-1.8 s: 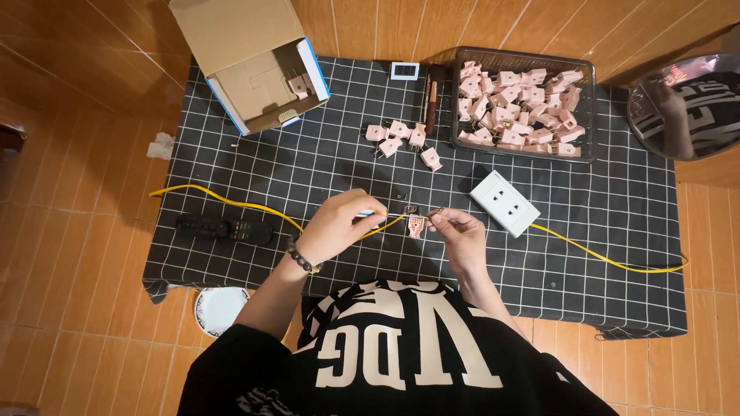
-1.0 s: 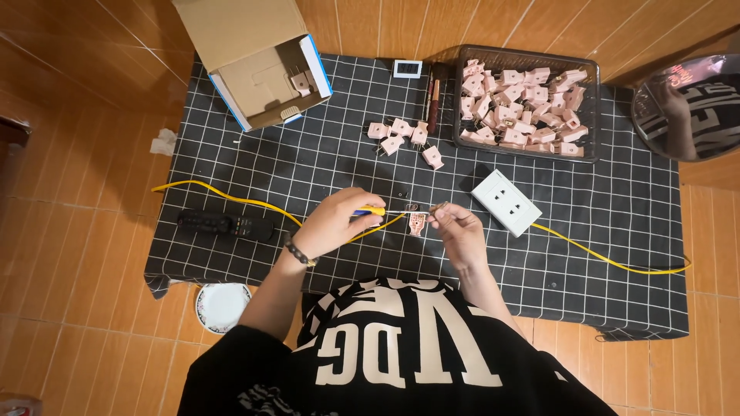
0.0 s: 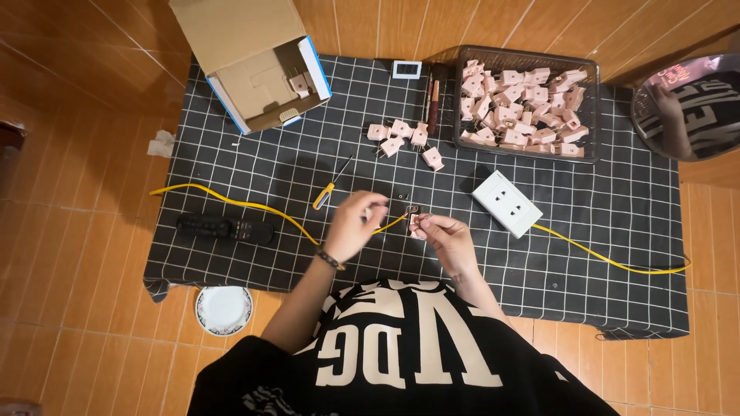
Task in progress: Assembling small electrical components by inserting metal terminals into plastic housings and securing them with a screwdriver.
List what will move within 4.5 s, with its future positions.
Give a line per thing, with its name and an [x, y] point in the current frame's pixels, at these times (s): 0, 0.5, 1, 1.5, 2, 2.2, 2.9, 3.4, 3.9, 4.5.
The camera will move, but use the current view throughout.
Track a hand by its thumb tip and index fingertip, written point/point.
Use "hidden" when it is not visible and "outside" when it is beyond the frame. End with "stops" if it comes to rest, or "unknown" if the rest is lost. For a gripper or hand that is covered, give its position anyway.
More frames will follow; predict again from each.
pink plug cover half: [368, 213] [368, 213] [368, 213] [368, 213] [374, 218] [374, 209] [367, 197] stops
small metal plug terminal: [421, 218] [422, 221] [423, 223] [424, 226] [443, 216] [442, 212] [450, 207] [442, 209] [424, 216] [417, 220]
left hand: [382, 208]/[384, 199] [418, 226]/[420, 219] [419, 224]/[419, 222] [413, 227]/[416, 221] [375, 232]/[377, 220] [378, 219]/[377, 210] [387, 228]/[391, 221] [400, 223]/[406, 212] [408, 224]/[413, 218] [409, 227]/[407, 224]
right hand: [423, 221]/[422, 218] [421, 225]/[422, 223] [421, 227]/[424, 224] [424, 228]/[426, 227] [452, 213]/[449, 211] [451, 210]/[449, 208] [460, 207]/[455, 202] [451, 208]/[448, 204] [431, 215]/[428, 210] [424, 216]/[422, 211]

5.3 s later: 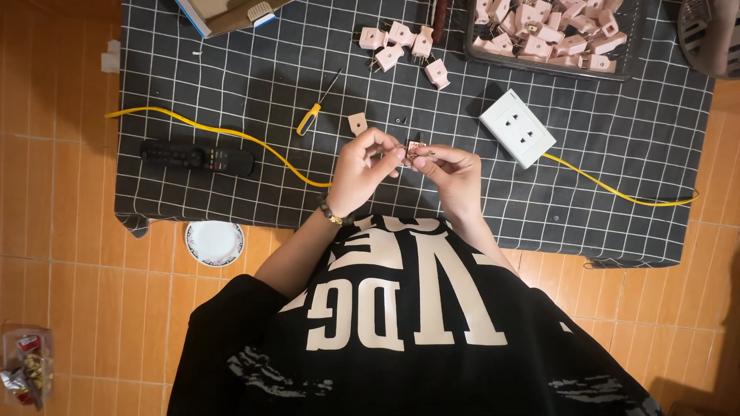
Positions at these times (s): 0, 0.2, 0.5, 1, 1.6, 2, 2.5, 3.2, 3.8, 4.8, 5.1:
yellow and blue screwdriver: [317, 106] [317, 106] [317, 106] [317, 106] [317, 106] [317, 106] [317, 106] [318, 106] [357, 156] [381, 173] [382, 174]
small metal plug terminal: [415, 155] [414, 154] [415, 154] [413, 159] [411, 163] [411, 163] [414, 165] [421, 156] [429, 156] [429, 165] [428, 165]
left hand: [403, 152]/[397, 152] [403, 152]/[400, 144] [407, 158]/[408, 144] [407, 153]/[408, 147] [402, 159]/[411, 155] [398, 164]/[403, 156] [404, 170]/[408, 160] [312, 119]/[312, 103] [356, 161]/[355, 150] [375, 185]/[379, 166] [378, 188]/[374, 169]
right hand: [411, 158]/[415, 149] [411, 158]/[416, 148] [409, 159]/[415, 149] [408, 165]/[415, 157] [407, 166]/[411, 159] [414, 164]/[416, 156] [417, 164]/[417, 157] [426, 155]/[424, 149] [434, 156]/[434, 149] [431, 163]/[433, 159] [432, 163]/[434, 159]

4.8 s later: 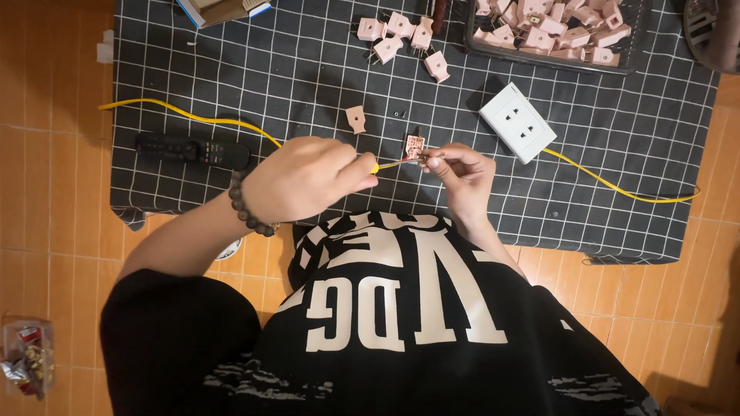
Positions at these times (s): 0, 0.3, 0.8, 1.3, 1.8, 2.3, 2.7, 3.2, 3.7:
yellow and blue screwdriver: [375, 168] [376, 169] [363, 179] [369, 185] [363, 152] [407, 159] [415, 160] [414, 186] [403, 160]
small metal plug terminal: [425, 159] [424, 159] [437, 168] [444, 172] [443, 150] [435, 155] [431, 157] [430, 162] [424, 162]
left hand: [369, 179]/[373, 160] [372, 183]/[368, 163] [351, 168]/[362, 196] [360, 194]/[368, 182] [353, 165]/[362, 142] [415, 164]/[422, 151] [424, 163]/[424, 151] [418, 166]/[426, 162] [412, 170]/[409, 146]
right hand: [428, 158]/[430, 154] [428, 157]/[430, 154] [437, 171]/[441, 174] [444, 175]/[445, 178] [455, 146]/[453, 141] [445, 155]/[446, 148] [432, 160]/[437, 153] [430, 161]/[431, 155] [428, 162]/[430, 156]

